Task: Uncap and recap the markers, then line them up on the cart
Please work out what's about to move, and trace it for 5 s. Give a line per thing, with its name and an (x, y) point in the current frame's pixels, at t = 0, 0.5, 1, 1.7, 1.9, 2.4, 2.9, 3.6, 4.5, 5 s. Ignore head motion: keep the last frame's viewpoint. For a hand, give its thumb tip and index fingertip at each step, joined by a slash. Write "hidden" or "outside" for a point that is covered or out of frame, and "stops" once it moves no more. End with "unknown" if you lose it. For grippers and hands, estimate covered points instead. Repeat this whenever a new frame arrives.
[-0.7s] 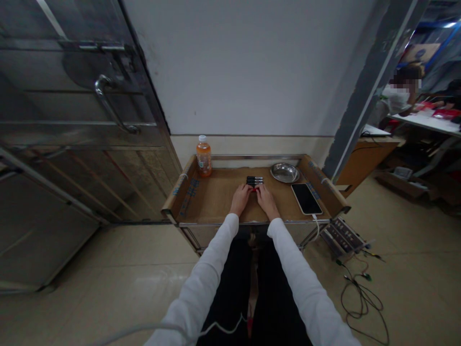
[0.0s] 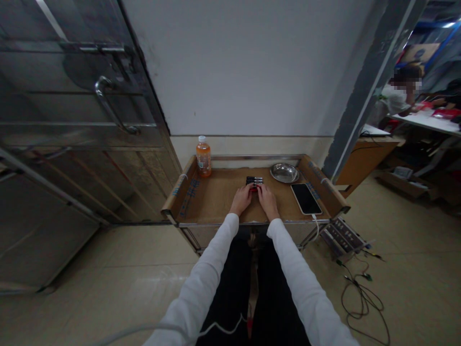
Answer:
red-capped marker: (254, 190) (255, 189) (255, 188) (243, 186) (237, 187) (233, 187) stops
left hand: (250, 193)/(255, 185) (253, 192)/(252, 192) (253, 191)/(252, 190) (244, 188)/(243, 188) (238, 188)/(239, 187) (241, 191)/(242, 188) (242, 192)/(244, 186) (250, 193)/(251, 192) (252, 193)/(252, 185) (249, 193)/(254, 183)

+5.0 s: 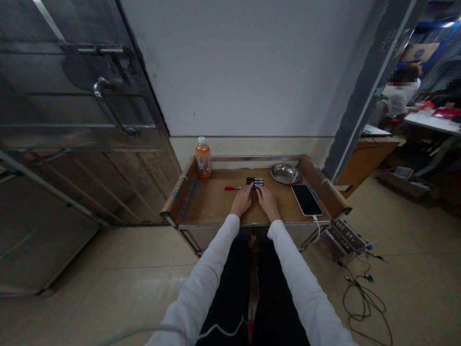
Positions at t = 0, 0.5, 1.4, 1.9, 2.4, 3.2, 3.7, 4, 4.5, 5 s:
black-capped marker: (254, 188) (254, 193) (243, 186) (236, 190) (233, 189) stops
left hand: (249, 194)/(255, 184) (253, 195)/(252, 193) (245, 189)/(244, 185) (236, 192)/(236, 190) (237, 191)/(237, 188) (251, 191)/(251, 189) (254, 192)/(255, 191) (253, 191)/(255, 186) (252, 189)/(254, 181) (256, 193)/(257, 188)

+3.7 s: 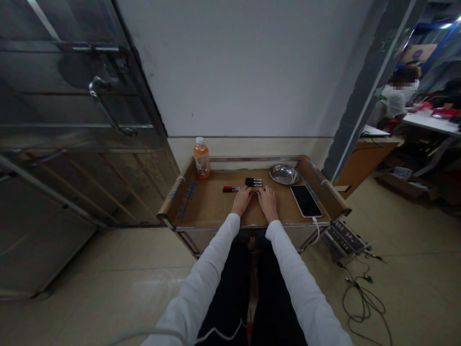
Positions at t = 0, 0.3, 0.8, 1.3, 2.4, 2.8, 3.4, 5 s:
black-capped marker: (254, 185) (253, 185) (254, 186) (256, 192) (242, 190) (234, 193) (231, 193) (230, 193)
left hand: (252, 193)/(254, 192) (251, 192)/(253, 187) (250, 190)/(253, 182) (255, 194)/(256, 189) (247, 191)/(247, 188) (238, 193)/(238, 191) (240, 193)/(239, 191) unknown
right hand: (259, 192)/(257, 192) (258, 194)/(252, 188) (257, 191)/(255, 189) (260, 189)/(259, 186) (259, 194)/(255, 181) (260, 195)/(257, 188) (260, 194)/(259, 185) (261, 192)/(259, 191)

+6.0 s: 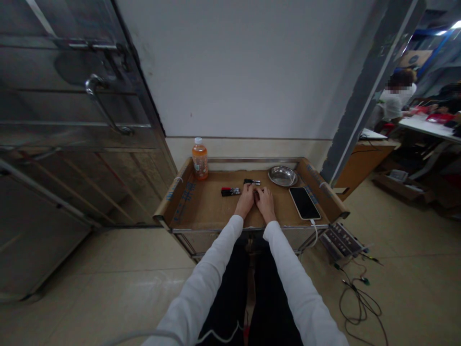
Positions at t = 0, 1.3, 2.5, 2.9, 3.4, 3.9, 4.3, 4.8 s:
black-capped marker: (252, 184) (253, 191) (235, 194) (232, 197) stops
right hand: (257, 194)/(256, 191) (263, 191)/(261, 189) (258, 197)/(254, 195) (259, 195)/(257, 189) (258, 192)/(257, 183) (259, 191)/(257, 182) (259, 191)/(258, 184) (258, 191)/(257, 190)

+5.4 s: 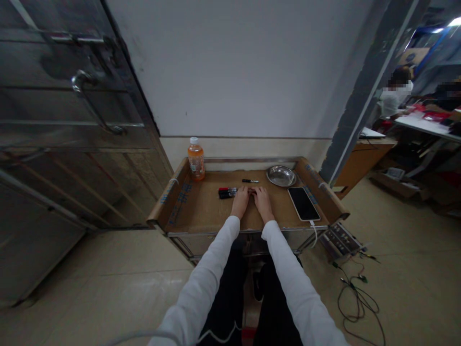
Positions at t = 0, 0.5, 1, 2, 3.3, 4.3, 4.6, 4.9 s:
black-capped marker: (250, 181) (251, 181) (256, 193) (245, 191) (228, 198) stops
left hand: (249, 192)/(251, 191) (254, 190)/(255, 182) (255, 199)/(256, 197) (246, 194)/(247, 188) (250, 197)/(254, 193) (250, 198)/(254, 194) (249, 198)/(253, 194) (245, 196)/(247, 193)
right hand: (255, 193)/(251, 190) (262, 189)/(258, 186) (261, 191)/(256, 188) (253, 199)/(252, 181) (256, 197)/(252, 190) stops

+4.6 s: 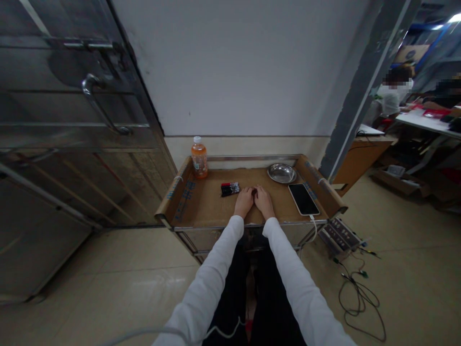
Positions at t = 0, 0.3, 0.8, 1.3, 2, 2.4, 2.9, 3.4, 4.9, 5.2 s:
black-capped marker: (230, 194) (230, 194) (234, 194) (252, 194) (252, 185) (252, 189) (248, 185) (245, 186) (255, 190) (254, 189)
left hand: (251, 195)/(255, 190) (246, 192)/(248, 190) (243, 193)/(242, 189) (249, 193)/(253, 189) (247, 192)/(248, 181) (251, 188)/(251, 182) (245, 186)/(245, 181) (245, 187)/(245, 184) (251, 191)/(253, 190) (251, 191)/(251, 190)

